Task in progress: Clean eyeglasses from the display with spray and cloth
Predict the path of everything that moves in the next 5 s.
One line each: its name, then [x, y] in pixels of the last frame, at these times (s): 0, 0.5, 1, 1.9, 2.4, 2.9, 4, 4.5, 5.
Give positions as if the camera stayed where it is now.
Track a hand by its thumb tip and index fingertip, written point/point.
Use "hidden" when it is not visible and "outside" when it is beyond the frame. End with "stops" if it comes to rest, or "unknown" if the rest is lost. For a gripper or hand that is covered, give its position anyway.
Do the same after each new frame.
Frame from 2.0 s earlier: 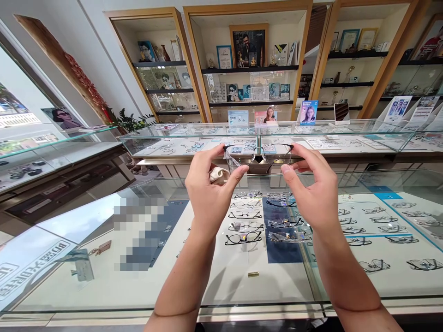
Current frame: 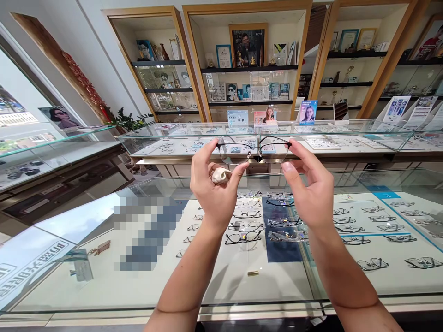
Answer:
black-rimmed eyeglasses: [254, 149] [261, 155] [266, 160] [265, 161] [262, 163] [263, 162] [271, 166] [279, 174] hidden
beige cleaning cloth: [220, 175] [225, 177] [227, 178] [226, 183] [225, 187] [226, 188] [230, 185] [254, 229] [212, 270]
left hand: [247, 163]/[217, 142] [250, 166]/[226, 145] [255, 168]/[230, 147] [256, 170]/[228, 151] [257, 173]/[223, 156] [258, 174]/[224, 154] [250, 165]/[234, 153] [259, 162]/[256, 178] [223, 208]/[227, 211]
right hand: [284, 165]/[287, 140] [301, 156]/[294, 146] [304, 153]/[300, 155] [298, 152]/[298, 157] [297, 152]/[296, 156] [297, 152]/[295, 155] [264, 174]/[265, 162] [265, 184]/[267, 178] [292, 213]/[292, 211]

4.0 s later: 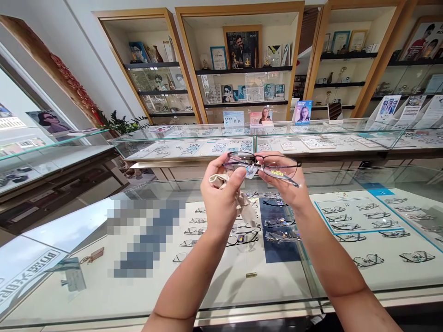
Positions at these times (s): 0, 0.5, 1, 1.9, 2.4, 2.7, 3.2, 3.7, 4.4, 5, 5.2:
black-rimmed eyeglasses: [262, 167] [266, 173] hidden [275, 227] stops
blue-rimmed eyeglasses with tag: hidden hidden hidden hidden hidden hidden [268, 192] [264, 202] [256, 214] [255, 216] [257, 220]
beige cleaning cloth: [225, 187] [249, 242] [197, 328] [189, 285] [190, 283] [192, 285] [194, 289] [197, 297] [245, 289] [245, 278] [239, 276]
left hand: [244, 166]/[228, 155] [253, 163]/[251, 179] [219, 210]/[223, 213] [195, 223]/[196, 233] [194, 223]/[196, 233] [194, 223]/[196, 233] [194, 223]/[196, 233] [198, 227]/[197, 237] [257, 208]/[253, 211] [246, 214]/[239, 216] [236, 210]/[228, 215]
right hand: [258, 175]/[259, 163] [259, 185]/[261, 179] [287, 213]/[287, 211] [284, 210]/[284, 213] [283, 196]/[284, 202] [279, 201]/[281, 201] [277, 194]/[276, 193] [268, 204]/[265, 203] [263, 210]/[260, 214] [261, 218]/[263, 214] [261, 223]/[262, 220]

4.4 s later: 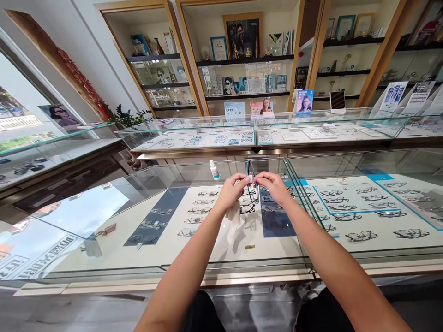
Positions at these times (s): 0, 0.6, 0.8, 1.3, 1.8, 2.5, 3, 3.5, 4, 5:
blue-rimmed eyeglasses with tag: [251, 183] [249, 184] [252, 187] [254, 184] [246, 184] [282, 161] [281, 162] [278, 164] [265, 171] [258, 175]
beige cleaning cloth: [235, 224] [233, 211] [227, 210] [225, 206] [223, 212] [190, 196] [194, 197] stops
small white spray bottle: [215, 171] [215, 171] [215, 171] [215, 171] [215, 171] [215, 171] [214, 168] [222, 156] [236, 171] [239, 178]
left hand: [252, 176]/[248, 181] [241, 180]/[235, 185] [232, 178]/[225, 183] [231, 170]/[236, 173] [243, 177]/[244, 178] [207, 172]/[202, 172] [227, 175]/[223, 168] [230, 163]/[225, 152] [244, 172]/[244, 174] [243, 171]/[243, 183]
right hand: [257, 178]/[255, 182] [254, 184]/[258, 183] [255, 189]/[256, 188] [260, 179]/[261, 179] [257, 185]/[257, 184] [284, 163]/[284, 166] [283, 164]/[282, 165] [277, 166]/[278, 165] [263, 172]/[267, 176] [258, 178]/[261, 182]

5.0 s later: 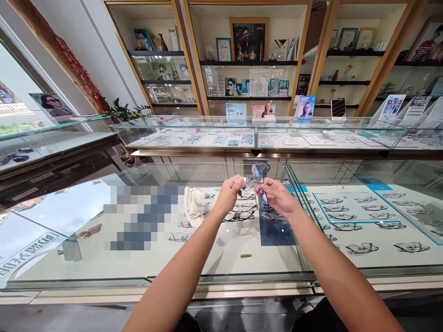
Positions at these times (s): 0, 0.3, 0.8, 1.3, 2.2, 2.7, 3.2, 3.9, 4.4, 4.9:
blue-rimmed eyeglasses with tag: [261, 182] [265, 181] [271, 178] [269, 179] [270, 180] [271, 180] [269, 181] [263, 185] [266, 183] [267, 180]
beige cleaning cloth: [196, 205] [196, 205] [196, 205] [196, 205] [186, 206] hidden [245, 218] [251, 219] [256, 215] [261, 221]
small white spray bottle: [242, 184] [250, 195] [208, 170] [208, 178] stops
left hand: [245, 176]/[244, 189] [260, 194]/[251, 197] [214, 173]/[212, 173] [214, 182]/[211, 180] [193, 182]/[186, 183] [214, 163]/[210, 164] [252, 180]/[243, 189] [254, 179]/[245, 189] [257, 181]/[249, 190] [266, 191]/[254, 183]
right hand: [261, 185]/[263, 189] [266, 180]/[266, 184] [273, 177]/[273, 179] [271, 178]/[271, 180] [271, 177]/[271, 180] [273, 177]/[272, 180] [272, 175]/[271, 180] [265, 178]/[262, 183] [266, 177]/[266, 180] [268, 177]/[266, 181]

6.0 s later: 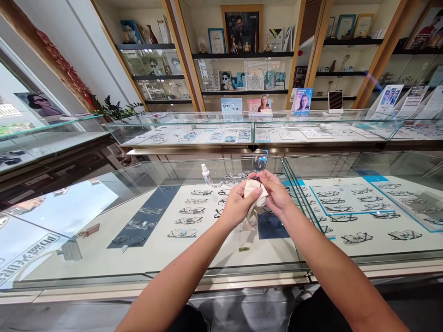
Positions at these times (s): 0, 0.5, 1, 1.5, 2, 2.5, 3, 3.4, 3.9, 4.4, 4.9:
blue-rimmed eyeglasses with tag: [260, 175] [253, 176] [256, 177] [262, 174] [253, 180] [254, 181] [253, 189] [250, 189] stops
beige cleaning cloth: [253, 199] [248, 203] [250, 201] [250, 208] [238, 197] [236, 197] [243, 200] [242, 193] [247, 191] [244, 189] [244, 195]
left hand: [263, 188]/[262, 186] [253, 180]/[255, 187] [260, 185]/[259, 184] [245, 172]/[244, 188] [248, 179]/[241, 187] [239, 169]/[239, 181] [242, 171]/[248, 178] [252, 182]/[246, 180] [243, 175]/[244, 171] [247, 176]/[243, 174] [243, 175]/[243, 173]
right hand: [258, 173]/[259, 179] [253, 179]/[256, 184] [255, 175]/[256, 180] [264, 169]/[263, 173] [253, 178]/[253, 184] [254, 178]/[255, 185] [250, 184]/[252, 191] [248, 186]/[246, 194] [248, 185]/[251, 191] [245, 187]/[243, 193] [246, 186]/[247, 192]

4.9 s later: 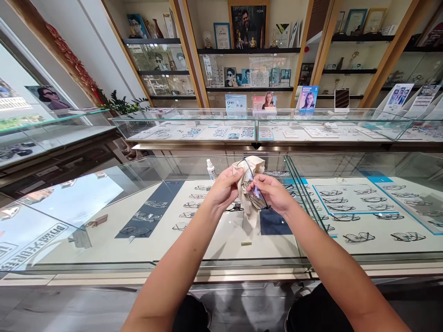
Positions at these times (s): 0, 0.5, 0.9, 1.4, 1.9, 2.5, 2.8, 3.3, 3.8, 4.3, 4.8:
blue-rimmed eyeglasses with tag: [253, 183] [248, 184] [250, 185] [270, 149] [267, 133] [262, 116] [245, 100] [242, 101] [244, 103] stops
beige cleaning cloth: [249, 190] [246, 193] [247, 193] [221, 164] [230, 133] [212, 125] [194, 121] [194, 122] [196, 123] stops
left hand: [249, 169]/[248, 169] [250, 167]/[246, 173] [240, 159]/[243, 168] [256, 145]/[239, 139] [269, 145]/[254, 101] [249, 125]/[230, 92] [233, 111]/[209, 88] [230, 108]/[207, 90] [234, 111]/[210, 91] [234, 114]/[212, 93] [236, 115]/[212, 95]
right hand: [252, 180]/[252, 187] [247, 184]/[243, 191] [251, 182]/[252, 189] [270, 145]/[273, 155] [278, 129]/[283, 146] [334, 80]/[325, 117] [308, 94]/[311, 119] [283, 115]/[287, 101] [292, 108]/[290, 111] stops

